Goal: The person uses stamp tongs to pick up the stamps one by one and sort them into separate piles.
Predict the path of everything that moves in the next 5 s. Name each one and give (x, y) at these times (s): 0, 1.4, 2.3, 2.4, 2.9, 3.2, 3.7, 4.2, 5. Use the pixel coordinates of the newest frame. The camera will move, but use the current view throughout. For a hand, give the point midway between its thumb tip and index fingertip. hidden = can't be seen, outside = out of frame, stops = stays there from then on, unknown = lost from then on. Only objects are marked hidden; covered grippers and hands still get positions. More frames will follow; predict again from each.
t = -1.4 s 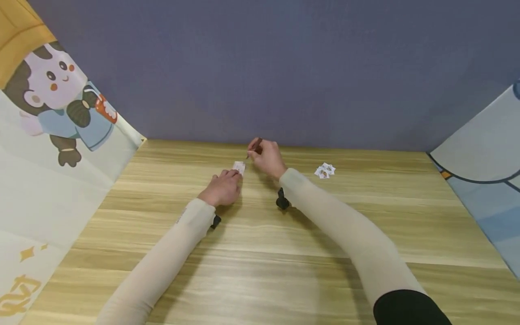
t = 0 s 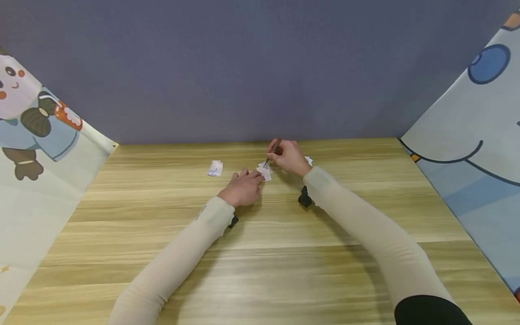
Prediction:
metal stamp tongs: (272, 152) (272, 141) (230, 145) (228, 145) (227, 148) (229, 147) (250, 143) (273, 149) (277, 150)
pale purple postage stamp: (263, 169) (258, 161) (219, 164) stops
left hand: (265, 184) (249, 179) (217, 171) (218, 173) unknown
right hand: (270, 155) (268, 143) (227, 145) (225, 146) (223, 151) (226, 149) (247, 142) (271, 149) (275, 153)

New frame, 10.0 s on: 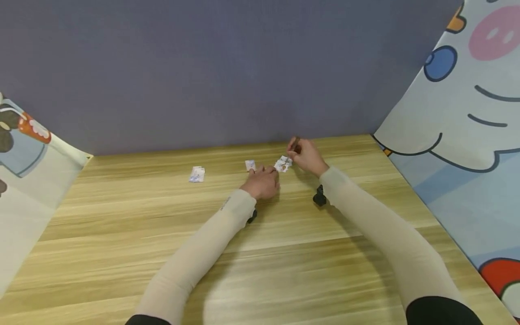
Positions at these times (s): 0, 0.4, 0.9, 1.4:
metal stamp tongs: (292, 148) (278, 146) (263, 148) (262, 148)
left hand: (281, 179) (262, 175) (253, 180) (253, 180)
right hand: (291, 152) (276, 146) (261, 148) (260, 148)

